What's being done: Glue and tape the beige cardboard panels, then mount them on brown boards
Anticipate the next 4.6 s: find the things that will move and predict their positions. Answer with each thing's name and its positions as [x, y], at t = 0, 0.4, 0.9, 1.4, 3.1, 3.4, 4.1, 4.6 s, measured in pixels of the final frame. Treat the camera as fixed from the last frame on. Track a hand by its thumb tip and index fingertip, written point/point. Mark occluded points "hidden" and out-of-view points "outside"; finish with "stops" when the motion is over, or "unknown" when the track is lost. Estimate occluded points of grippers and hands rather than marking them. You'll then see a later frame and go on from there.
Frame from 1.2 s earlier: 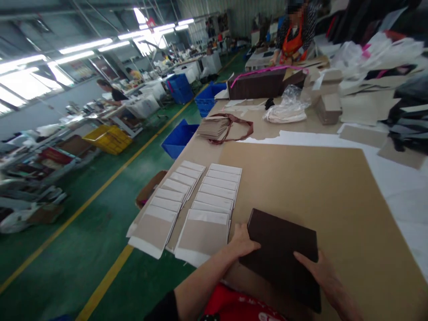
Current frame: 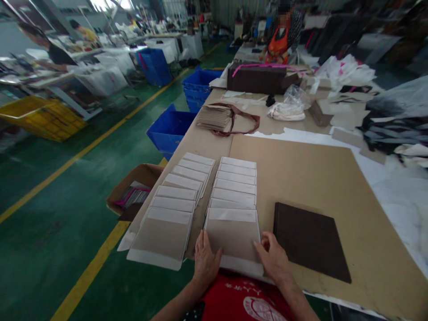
beige panel with brown back: [232, 239] [234, 236] [309, 236] [311, 236] [339, 222] [339, 222] hidden hidden
beige panel with brown back: hidden hidden [228, 236] [228, 236] [225, 181] [293, 237] [305, 237] [310, 239]
left hand: [216, 248]/[206, 232] [213, 243]/[204, 230] [276, 235]/[277, 230] [280, 236]/[280, 233] [233, 210]/[229, 204] [269, 232]/[268, 223] [278, 237]/[280, 223] [224, 225]/[215, 211]
right hand: [257, 241]/[259, 237] [263, 233]/[262, 236] [339, 242]/[337, 243] [340, 243]/[339, 242] [252, 231]/[266, 198] [326, 235]/[325, 230] [337, 238]/[339, 236] [261, 228]/[260, 217]

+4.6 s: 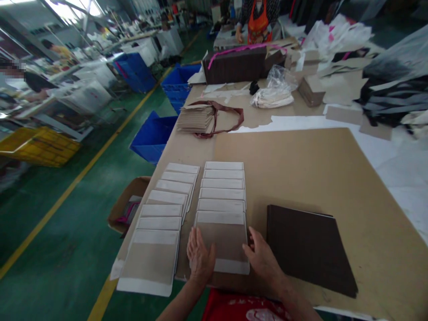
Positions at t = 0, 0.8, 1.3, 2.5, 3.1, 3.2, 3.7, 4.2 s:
beige panel with brown back: [222, 241] [218, 243] [218, 244] [306, 245] stops
beige panel with brown back: [221, 206] [221, 206] [221, 206] [221, 206] [220, 229] [219, 229] [235, 189] [311, 254]
left hand: [211, 242]/[200, 229] [209, 246]/[198, 233] [209, 247]/[198, 233] [241, 232]/[239, 216] [205, 231]/[196, 220] [206, 232]/[195, 220] [241, 230]/[235, 211] [288, 263]/[286, 247]
right hand: [248, 244]/[249, 229] [243, 243]/[244, 234] [239, 242]/[246, 233] [300, 239]/[301, 228] [238, 233]/[246, 221] [235, 232]/[239, 224] [241, 242]/[243, 225] [349, 256]/[349, 250]

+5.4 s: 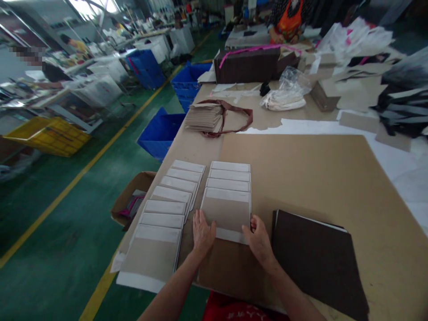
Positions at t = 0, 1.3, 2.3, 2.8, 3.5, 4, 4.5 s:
beige panel with brown back: [225, 215] [227, 215] [316, 255] [316, 255] [316, 255] [316, 255] hidden
beige panel with brown back: [228, 185] [228, 185] [228, 185] [224, 203] [200, 200] [313, 269] [314, 257]
left hand: [212, 222]/[201, 211] [208, 221]/[199, 212] [228, 221]/[221, 208] [215, 216]/[204, 205] [200, 217]/[194, 210] [275, 254]/[275, 235] [260, 229]/[254, 213]
right hand: [245, 225]/[251, 216] [253, 219]/[252, 213] [274, 235]/[271, 222] [242, 214]/[244, 211] [228, 255]/[227, 222] [351, 269]/[354, 264] [340, 253]/[352, 244]

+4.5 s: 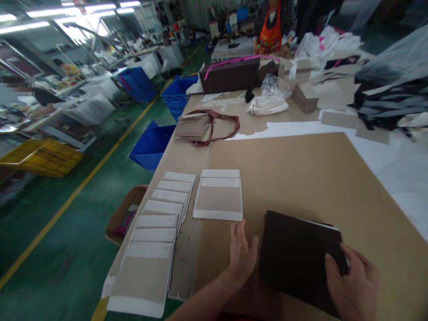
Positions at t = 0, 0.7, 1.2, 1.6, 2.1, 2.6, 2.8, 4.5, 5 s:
beige panel with brown back: [219, 199] [209, 200] [270, 242] [304, 261] [300, 255] [300, 255] [300, 255] hidden hidden
beige panel with brown back: [221, 174] [221, 174] [221, 174] [221, 174] [221, 174] [217, 190] [214, 190] [294, 252] [294, 252]
beige panel with brown back: [142, 277] [142, 277] [142, 277] [142, 277] [142, 277] [142, 277] [142, 277] [142, 277] [143, 287]
left hand: [250, 236]/[243, 220] [207, 217]/[199, 207] [235, 240]/[236, 228] [266, 258]/[265, 243] [213, 218]/[207, 206] [201, 207]/[196, 197] [205, 212]/[195, 199] [216, 261]/[211, 242] [127, 289]/[119, 274]
right hand: [325, 253]/[337, 242] [231, 201]/[235, 199] [307, 247]/[308, 236] [342, 271]/[345, 267] [258, 237]/[258, 223] [230, 192]/[233, 193] [220, 200]/[222, 204] [266, 267]/[263, 252] [159, 283]/[170, 269]

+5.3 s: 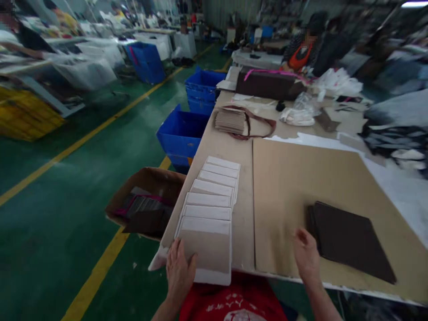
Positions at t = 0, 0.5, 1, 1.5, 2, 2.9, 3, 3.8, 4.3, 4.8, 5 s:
stack of brown boards: [344, 243] [341, 240] [355, 238] [308, 238] [291, 240] stops
beige panel with brown back: [349, 238] [347, 236] [355, 234] [303, 235] [292, 233] [292, 233] [292, 233] hidden hidden hidden hidden
beige panel with brown back: [204, 250] [206, 248] [206, 248] [206, 248] [206, 248] [206, 253] [240, 251] [293, 232] stops
beige panel with brown back: [207, 212] [207, 212] [207, 212] [207, 212] [207, 212] [207, 212] [207, 212] [207, 212] [207, 212] [204, 236] [201, 215]
left hand: [191, 254]/[182, 240] [264, 237]/[258, 222] [346, 235]/[323, 213] [283, 230]/[266, 213] [193, 255]/[184, 237] [185, 254]/[177, 238] [208, 248]/[206, 230] [273, 232]/[261, 211] [207, 233]/[203, 216] [193, 239]/[187, 220] [207, 241]/[194, 209]
right hand: [292, 233]/[296, 229] [371, 233]/[372, 235] [368, 229]/[363, 232] [314, 226]/[317, 227] [233, 257]/[235, 242] [235, 248]/[237, 242] [270, 246]/[272, 240] unknown

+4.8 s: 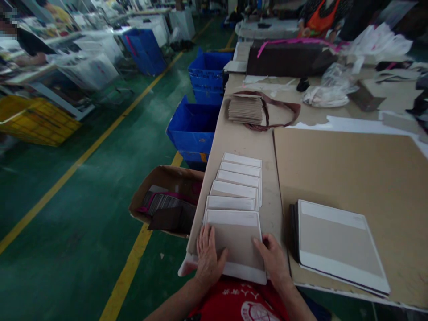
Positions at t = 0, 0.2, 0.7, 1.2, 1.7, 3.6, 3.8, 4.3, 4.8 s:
beige panel with brown back: [233, 244] [232, 228] [284, 194] [338, 250] [338, 242] hidden hidden hidden hidden
beige panel with brown back: [234, 190] [234, 190] [234, 190] [234, 190] [234, 190] [234, 190] [234, 190] [234, 208] [229, 189]
left hand: [222, 248]/[214, 228] [244, 259]/[226, 224] unknown
right hand: [256, 239]/[256, 241] [259, 229]/[256, 229] [298, 256]/[308, 238] [391, 261]/[379, 251] [380, 250]/[381, 247] [354, 245]/[352, 235] [291, 236]/[286, 223] [253, 222]/[253, 218] [241, 254]/[235, 228]

